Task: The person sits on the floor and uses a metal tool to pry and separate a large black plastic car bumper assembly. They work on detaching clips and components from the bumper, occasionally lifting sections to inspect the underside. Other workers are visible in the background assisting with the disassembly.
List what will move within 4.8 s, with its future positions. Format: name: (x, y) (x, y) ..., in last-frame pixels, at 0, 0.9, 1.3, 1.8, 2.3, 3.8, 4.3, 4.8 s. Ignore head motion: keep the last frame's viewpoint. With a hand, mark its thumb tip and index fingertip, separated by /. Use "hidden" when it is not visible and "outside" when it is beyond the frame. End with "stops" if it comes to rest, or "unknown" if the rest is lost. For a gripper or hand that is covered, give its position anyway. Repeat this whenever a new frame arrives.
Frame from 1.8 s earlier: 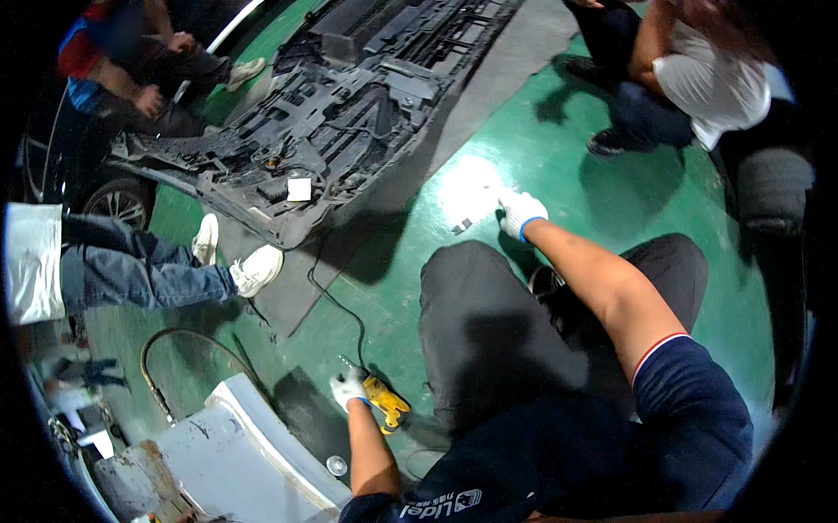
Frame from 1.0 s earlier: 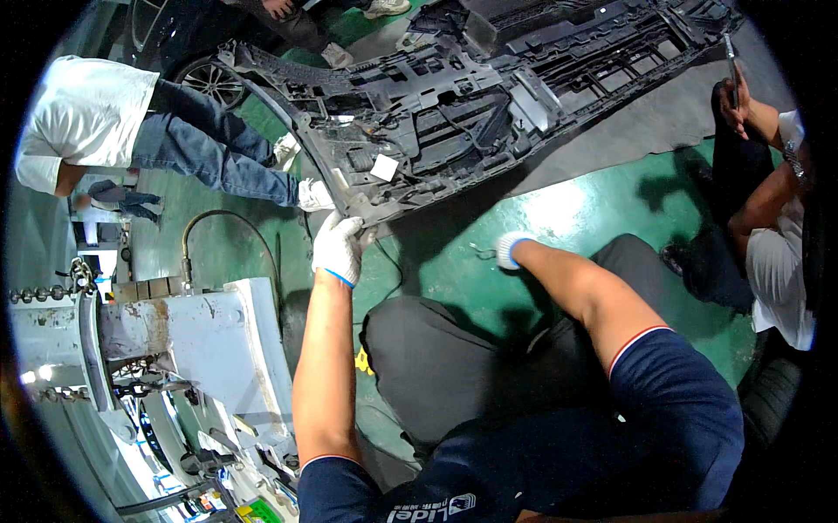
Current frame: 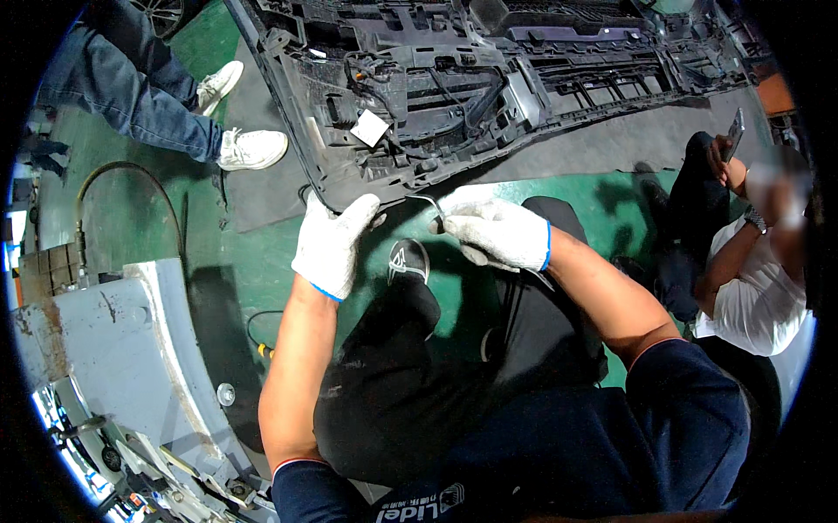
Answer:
metal pry tool: (439, 216) (402, 209) (388, 203) (438, 195) (454, 196) (477, 180) (506, 173) (518, 165)
left hand: (369, 200)/(355, 178) (368, 202)/(352, 175) (342, 195)/(290, 134) (341, 194)/(310, 149) (341, 174)/(328, 141) (335, 202)/(313, 162) (326, 192)/(301, 160) (331, 191)/(304, 160)
right hand: (448, 223)/(437, 239) (392, 224)/(395, 232) (383, 213)/(382, 218) (443, 213)/(444, 211) (451, 217)/(451, 214) (476, 191)/(484, 202) (514, 174)/(527, 183) (518, 169)/(537, 181)

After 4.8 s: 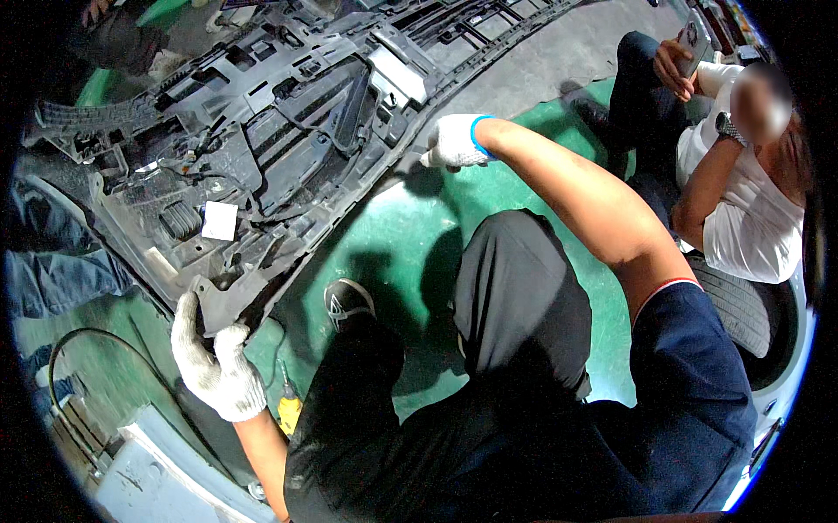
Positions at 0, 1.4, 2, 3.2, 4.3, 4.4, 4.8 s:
black plastic car bumper assembly: (346, 102) (342, 105) (341, 100) (315, 109) (304, 111) (305, 112) (313, 107)
metal pry tool: (422, 160) (423, 136) (424, 156) (353, 178) (375, 182) stops
left hand: (224, 320)/(183, 296) (224, 318)/(187, 287) (259, 319)/(189, 278) (241, 308)/(153, 271) (243, 313)/(213, 278) (242, 313)/(209, 277) (235, 303)/(206, 275)
right hand: (423, 165)/(451, 168) (436, 149)/(449, 142) (441, 151)/(450, 148) (387, 173)/(384, 168) (409, 178)/(399, 172) (407, 181)/(402, 174) (395, 184)/(396, 174)

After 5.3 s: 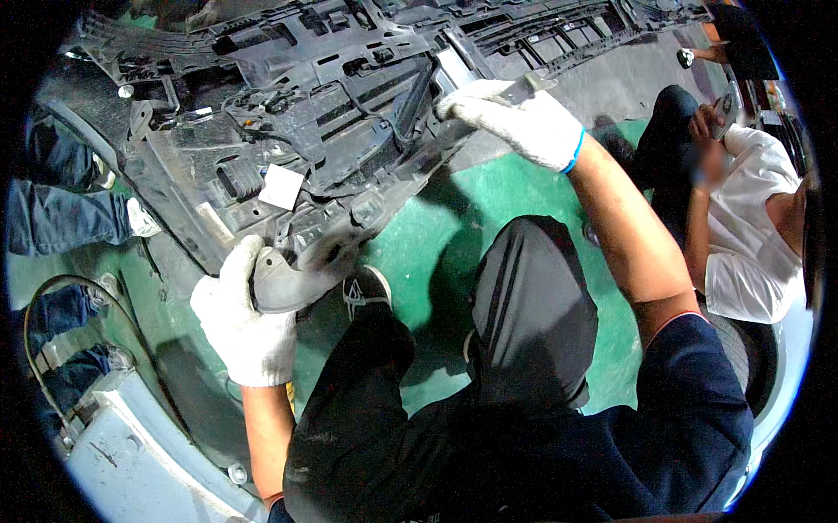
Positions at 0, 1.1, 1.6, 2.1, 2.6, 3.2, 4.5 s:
metal pry tool: (491, 105) (436, 178) (426, 180) (425, 189) (428, 191) (432, 176) (414, 180)
left hand: (288, 282)/(252, 242) (289, 284)/(251, 241) (305, 329)/(256, 246) (315, 307)/(265, 254) (308, 303)/(261, 261) (310, 305)/(258, 251) (298, 283)/(234, 234)
right hand: (461, 122)/(449, 115) (466, 184)/(441, 182) (469, 191)/(446, 180) (457, 201)/(436, 187) (448, 204)/(428, 188) (450, 181)/(450, 175) (432, 172)/(439, 172)

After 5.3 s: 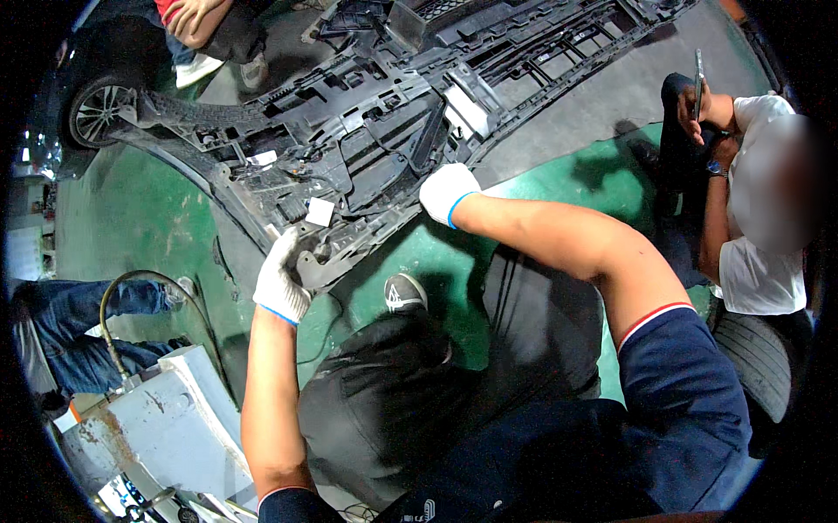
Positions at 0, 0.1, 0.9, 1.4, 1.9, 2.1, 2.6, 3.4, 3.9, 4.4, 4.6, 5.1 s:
black plastic car bumper assembly: (422, 126) (426, 126) (385, 125) (395, 114) (406, 117) (395, 112) (389, 120) (396, 120) (408, 120) (407, 126) (406, 133) (392, 148)
metal pry tool: hidden hidden (412, 165) (402, 172) (401, 176) (395, 176) (403, 187) (414, 186) (423, 169) (432, 178) (435, 172) (443, 157)
left hand: (296, 231)/(315, 225) (303, 235)/(317, 227) (314, 244)/(316, 232) (313, 278)/(302, 255) (313, 276)/(311, 252) (309, 269)/(309, 248) (311, 259)/(308, 243) (247, 248)/(286, 228) (296, 268)/(294, 246) (264, 262)/(263, 244) (239, 253)/(246, 226) (289, 261)/(277, 215)
right hand: (434, 198)/(440, 196) (433, 200)/(439, 198) (417, 169)/(430, 166) (407, 173)/(421, 167) (409, 169)/(419, 170) (404, 168)/(413, 166) (402, 189)/(415, 182) (417, 193)/(431, 190) (437, 174)/(433, 170) (455, 198)/(437, 181) (456, 203)/(437, 172) (458, 195)/(444, 173)

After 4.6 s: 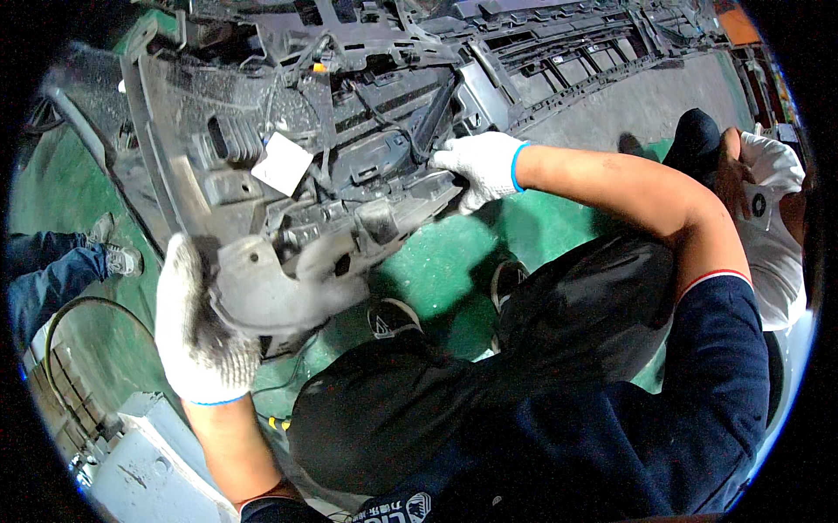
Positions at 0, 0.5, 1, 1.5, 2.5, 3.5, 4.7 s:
black plastic car bumper assembly: (432, 111) (427, 88) (422, 108) (408, 115) (390, 124) (409, 127) (395, 121)
metal pry tool: (441, 165) (451, 148) (462, 131) (511, 167) (493, 166) (491, 161) (487, 174)
left hand: (181, 287)/(188, 240) (273, 317)/(241, 225) (237, 310)/(190, 242) (275, 323)/(212, 269) (222, 312)/(149, 291) (254, 340)/(166, 322) (248, 306)/(180, 278)
right hand: (464, 205)/(440, 165) (469, 196)/(452, 167) (486, 161)/(471, 134) (515, 177)/(516, 186) (507, 173)/(495, 166) (491, 161)/(502, 162) (497, 176)/(496, 188)

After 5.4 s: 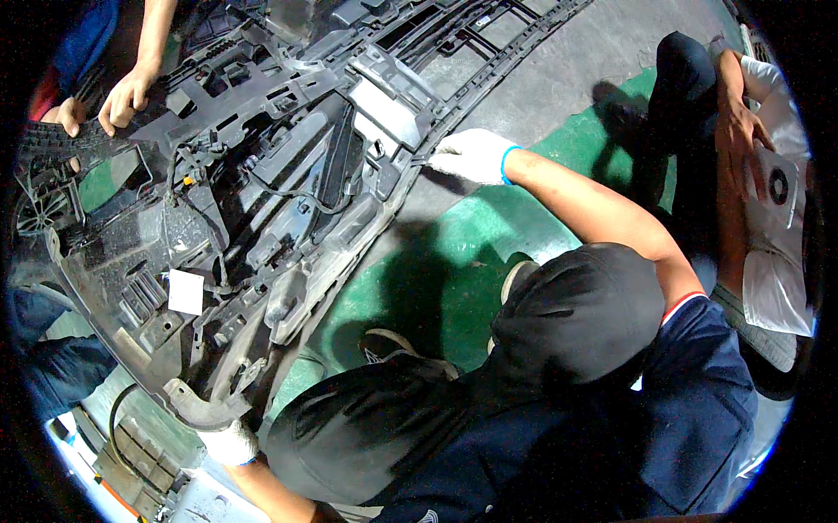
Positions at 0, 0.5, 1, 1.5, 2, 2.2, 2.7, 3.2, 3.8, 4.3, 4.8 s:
black plastic car bumper assembly: (334, 150) (338, 150) (349, 146) (368, 133) (354, 140) (354, 140) (352, 158) (356, 150) (354, 151) (354, 156) (355, 160)
metal pry tool: (424, 162) (437, 147) (419, 70) (450, 67) (376, 114) (366, 117) (375, 147) (380, 159) (369, 162) stops
left hand: (228, 374)/(175, 361) (234, 384)/(180, 374) (234, 394)/(196, 380) (222, 372)/(197, 353) (234, 490)/(174, 452) (390, 206)/(397, 189) (408, 166)/(396, 188) (398, 167)/(370, 176) (411, 180)/(402, 177) (402, 182)/(393, 181) (402, 183)/(386, 181)
right hand: (433, 165)/(443, 160) (452, 156)/(461, 140) (404, 94)/(428, 103) (439, 89)/(453, 95) (408, 115)/(396, 108) (390, 109)/(372, 111) (400, 134)/(387, 140) (382, 138)/(382, 135) (371, 125)/(365, 134) (361, 135)/(362, 133) (360, 139)/(360, 137)

